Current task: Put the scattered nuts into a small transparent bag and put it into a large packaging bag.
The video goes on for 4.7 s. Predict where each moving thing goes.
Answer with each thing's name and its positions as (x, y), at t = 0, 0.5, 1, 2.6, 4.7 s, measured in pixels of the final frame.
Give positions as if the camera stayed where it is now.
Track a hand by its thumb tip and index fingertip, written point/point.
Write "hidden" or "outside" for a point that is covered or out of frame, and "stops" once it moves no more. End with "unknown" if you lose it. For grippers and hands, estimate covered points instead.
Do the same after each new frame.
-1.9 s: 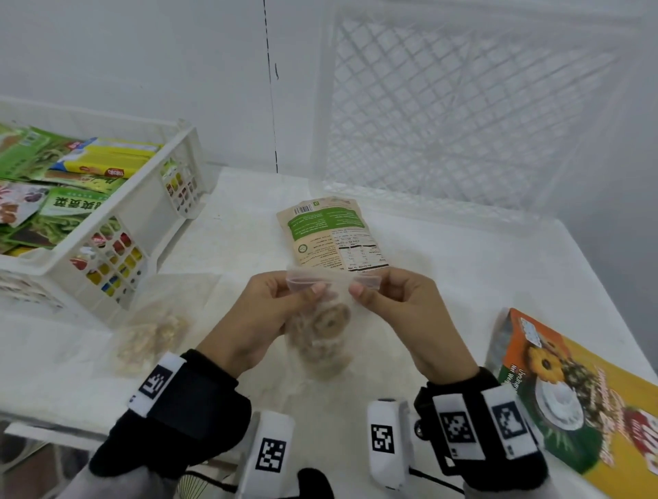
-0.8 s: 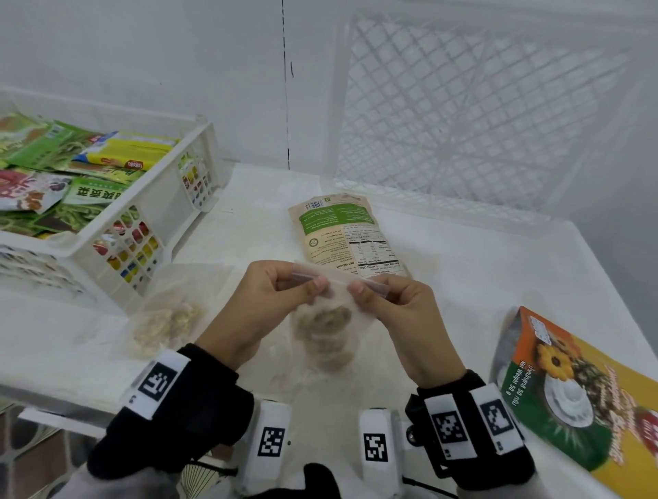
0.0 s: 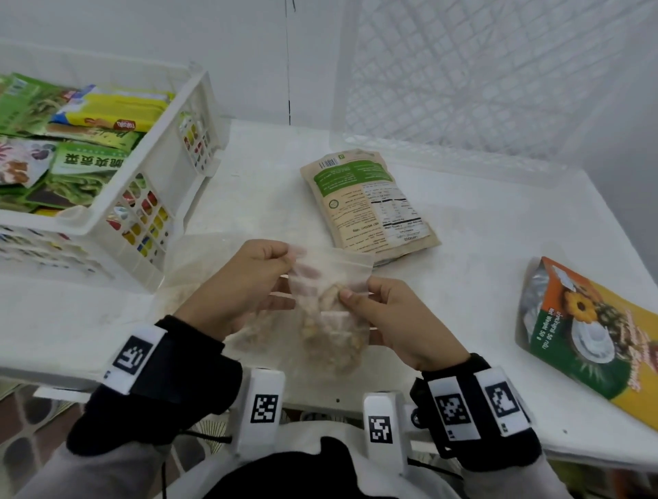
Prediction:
jackfruit chips pouch: (368, 206) (368, 206) (358, 200) (264, 155) (241, 183)
small transparent bag of nuts: (331, 314) (331, 327) (331, 327) (313, 326) hidden
left hand: (294, 252)/(311, 253) (307, 209)/(316, 203) (352, 213)/(355, 201) (214, 170)/(243, 114) (201, 188)/(261, 134)
right hand: (341, 292)/(333, 295) (398, 252)/(400, 245) (419, 230)/(418, 204) (311, 351)/(322, 299) (237, 171)/(239, 171)

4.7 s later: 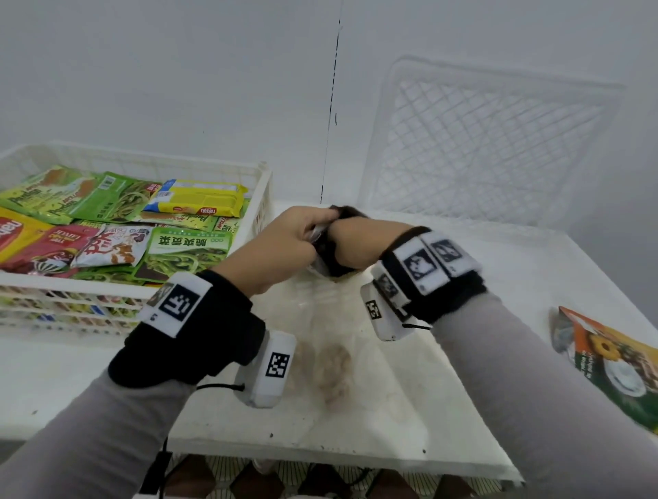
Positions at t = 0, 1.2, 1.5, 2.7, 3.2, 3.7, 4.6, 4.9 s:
jackfruit chips pouch: (331, 257) (334, 258) (307, 268) (311, 250) (308, 257) (309, 261) (319, 255) (319, 263)
small transparent bag of nuts: (334, 370) (340, 350) (371, 213) hidden hidden hidden hidden hidden
small transparent bag of nuts: (299, 360) (299, 360) (299, 360) (299, 360) (299, 360) (299, 360) (299, 360) (264, 359)
left hand: (308, 263)/(355, 221) (287, 262)/(323, 218) (304, 239)/(335, 227) (296, 214)/(334, 204) (292, 227)/(337, 195) (289, 238)/(337, 200) (273, 254)/(321, 216) (273, 264)/(318, 231)
right hand: (327, 248)/(320, 247) (324, 387)/(330, 324) (320, 234)/(380, 162) (304, 213)/(302, 215) unknown

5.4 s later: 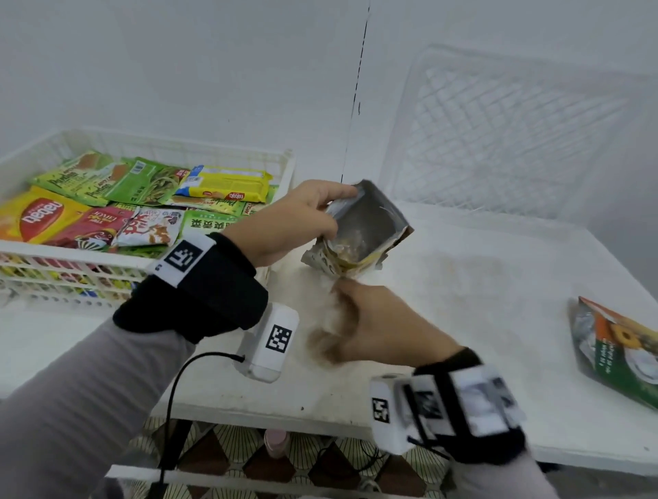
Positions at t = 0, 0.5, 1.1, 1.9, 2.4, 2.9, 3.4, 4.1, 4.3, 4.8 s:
jackfruit chips pouch: (360, 231) (381, 251) (372, 254) (375, 261) (376, 267) (388, 268) (413, 239) (472, 273) (495, 263) (507, 272)
small transparent bag of nuts: (329, 331) (426, 139) (378, 198) hidden hidden hidden hidden hidden hidden hidden
left hand: (332, 237)/(357, 195) (371, 193)/(385, 197) (396, 257)/(384, 191) (389, 262)/(389, 239) (386, 280)/(379, 263) (395, 267)/(395, 252) (407, 223)/(411, 207) (455, 229)/(450, 234) (482, 217)/(472, 207) (488, 198)/(472, 214)
right hand: (324, 353)/(335, 306) (412, 147)/(460, 124) (384, 203)/(407, 208) (380, 269)/(386, 253) (387, 266)/(384, 269) (395, 237)/(392, 244) (458, 185)/(486, 146) (493, 249)/(484, 244) (527, 234)/(513, 223) (558, 209)/(535, 217)

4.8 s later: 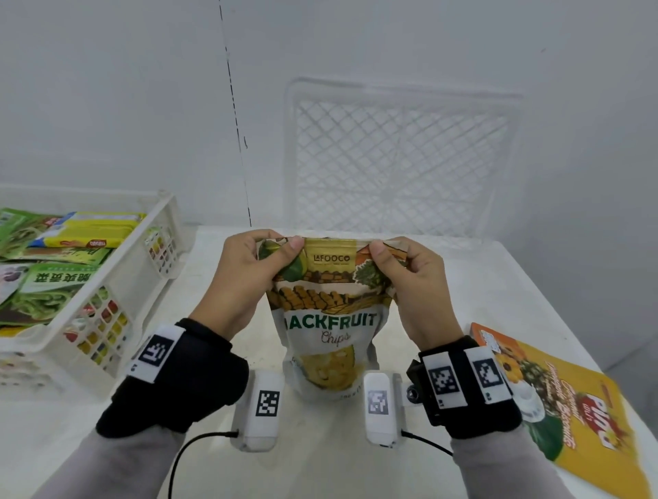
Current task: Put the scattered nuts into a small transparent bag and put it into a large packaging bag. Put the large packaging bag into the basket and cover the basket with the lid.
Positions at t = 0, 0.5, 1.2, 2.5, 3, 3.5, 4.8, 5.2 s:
jackfruit chips pouch: (331, 317) (372, 316) (416, 305) (280, 195) outside outside outside outside
orange pineapple biscuit pouch: (560, 406) (560, 406) (560, 406) (409, 239) (137, 175) (12, 231) outside outside
left hand: (300, 238)/(299, 254) (381, 233)/(382, 235) (443, 241)/(435, 252) (242, 129)/(235, 140) outside outside outside outside
right hand: (376, 244)/(364, 253) (418, 242)/(399, 253) (496, 346)/(494, 306) (434, 202)/(434, 211) (241, 133)/(229, 136) (109, 196)/(95, 192) (57, 230)/(79, 235) (16, 233)/(34, 229)

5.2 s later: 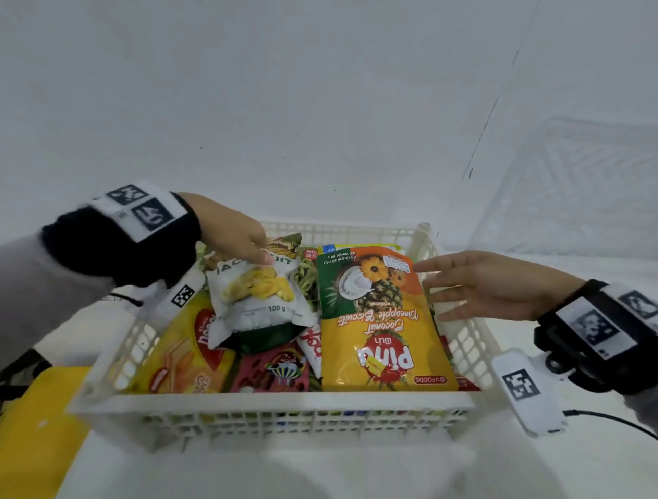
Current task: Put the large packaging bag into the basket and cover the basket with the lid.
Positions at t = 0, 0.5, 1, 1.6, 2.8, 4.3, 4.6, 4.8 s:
jackfruit chips pouch: (259, 288) (236, 300) (239, 300) (221, 316) (233, 317) (256, 341) (268, 344) (268, 341)
left hand: (277, 259)/(257, 254) (220, 349)/(216, 291) (237, 344)/(226, 298) (232, 326)/(223, 308) (201, 354)/(228, 340) (280, 363)/(264, 270) (235, 361)/(266, 299) (301, 314)/(277, 282)
right hand: (424, 283)/(406, 275) (299, 349)/(293, 306) (259, 334)/(282, 294) (243, 335)/(270, 346) (314, 353)/(299, 350) (284, 322)/(287, 292) (285, 340)/(281, 296) (343, 254)/(342, 243)

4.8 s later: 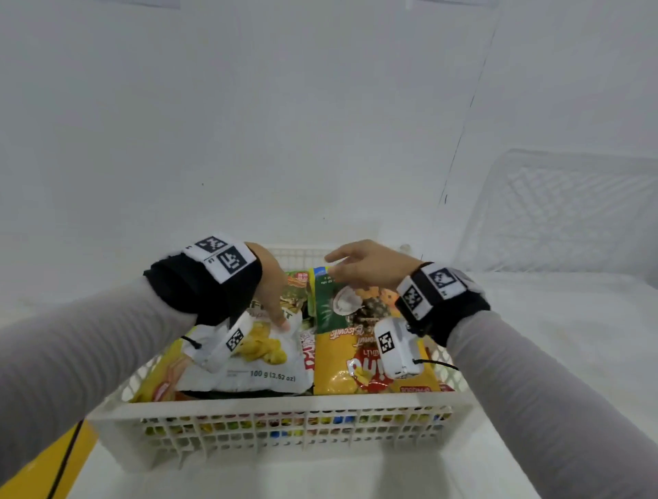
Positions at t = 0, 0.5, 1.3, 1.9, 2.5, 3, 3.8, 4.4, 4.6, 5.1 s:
orange pineapple biscuit pouch: (360, 337) (379, 339) (408, 236) (368, 323) (357, 332) stops
white plastic basket of snacks: (293, 355) (293, 355) (293, 355) (293, 355) (293, 355) (293, 355) (293, 355) (293, 355) (296, 349) (332, 346)
left hand: (293, 327)/(271, 300) (401, 338)/(427, 336) (383, 184)/(379, 187) (344, 314)/(317, 266) (272, 361)/(287, 295) (284, 389)/(312, 315) (275, 337)/(303, 296) (102, 378)/(129, 353) (107, 377)/(126, 352) (171, 359)/(180, 332)
right hand: (329, 272)/(329, 263) (419, 279)/(413, 275) (501, 227)/(447, 240) (384, 311)/(392, 305) (368, 350)/(342, 292) (341, 357)/(332, 293) (325, 351)/(324, 297) (458, 360)/(474, 341) (466, 361)/(474, 345) (501, 361)/(510, 344)

